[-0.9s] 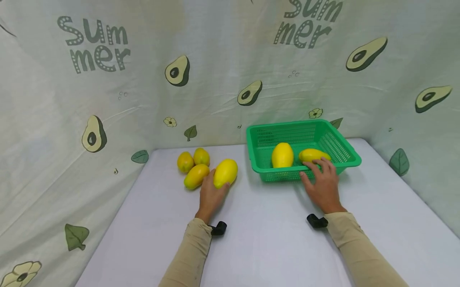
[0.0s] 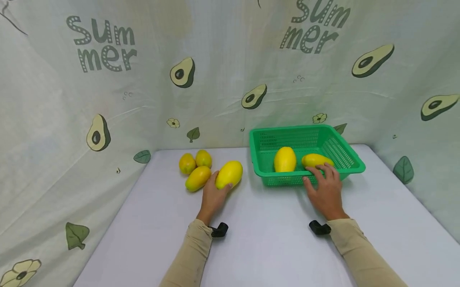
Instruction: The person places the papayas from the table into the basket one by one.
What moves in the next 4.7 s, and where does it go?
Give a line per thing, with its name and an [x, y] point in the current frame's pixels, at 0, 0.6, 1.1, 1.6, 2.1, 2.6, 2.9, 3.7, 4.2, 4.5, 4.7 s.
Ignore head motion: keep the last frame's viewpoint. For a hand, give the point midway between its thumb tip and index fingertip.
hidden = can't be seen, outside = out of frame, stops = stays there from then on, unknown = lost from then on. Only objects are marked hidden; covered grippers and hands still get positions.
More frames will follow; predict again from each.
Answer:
yellow papaya: [229, 175] [230, 171] [229, 166] [233, 155] [239, 144] [242, 135] [248, 135] [263, 133] [270, 132] stops
left hand: [225, 179] [225, 173] [224, 169] [228, 157] [234, 144] [239, 135] [244, 134] [259, 131] [265, 130] stops

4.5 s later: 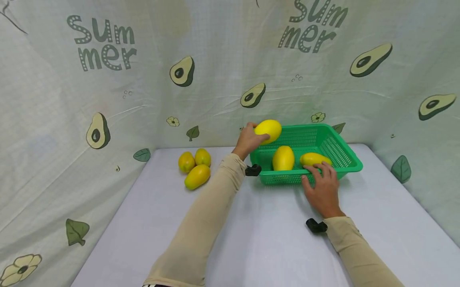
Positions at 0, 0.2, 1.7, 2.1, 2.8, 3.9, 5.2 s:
yellow papaya: [267, 132] [268, 132] [277, 153] stops
left hand: [265, 130] [266, 130] [252, 138] [243, 139] [222, 155] [186, 167] [189, 176]

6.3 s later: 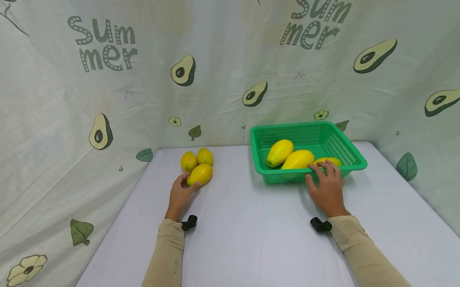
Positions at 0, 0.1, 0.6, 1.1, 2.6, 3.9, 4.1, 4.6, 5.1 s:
yellow papaya: [200, 175] [200, 176] [201, 175] [201, 175] [200, 175] [203, 174] [209, 173] [219, 166] [224, 160]
left hand: [194, 180] [194, 180] [195, 181] [195, 181] [195, 179] [198, 178] [204, 176] [213, 168] [220, 160]

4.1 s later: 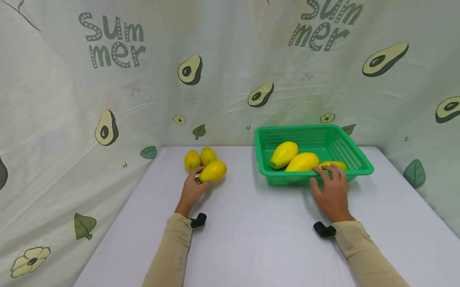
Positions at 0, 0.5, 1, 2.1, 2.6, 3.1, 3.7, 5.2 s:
yellow papaya: [213, 172] [223, 166] [228, 160] [254, 147] [267, 139] [282, 135] [298, 134] [324, 151]
left hand: [207, 176] [217, 168] [224, 160] [251, 145] [264, 136] [280, 132] [296, 131] [314, 139]

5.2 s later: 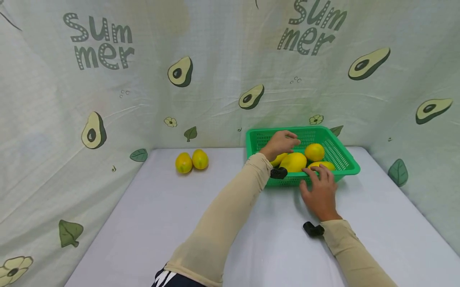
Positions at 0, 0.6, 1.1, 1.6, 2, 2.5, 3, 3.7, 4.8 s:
left hand: [303, 140] [280, 140] [256, 137] [232, 148] [215, 151] [197, 154] [173, 155] [161, 164] [174, 162]

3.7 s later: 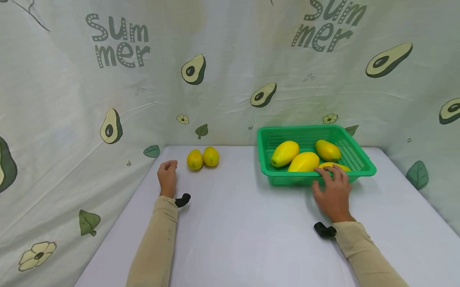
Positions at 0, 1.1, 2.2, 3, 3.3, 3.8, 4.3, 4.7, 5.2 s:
yellow papaya: [195, 160] [195, 160] [194, 159] [190, 160] [188, 160] [188, 157] [191, 153] [197, 148] [206, 142]
left hand: [173, 161] [186, 159] [191, 159] [184, 159] [181, 159] [181, 157] [184, 153] [191, 148] [201, 142]

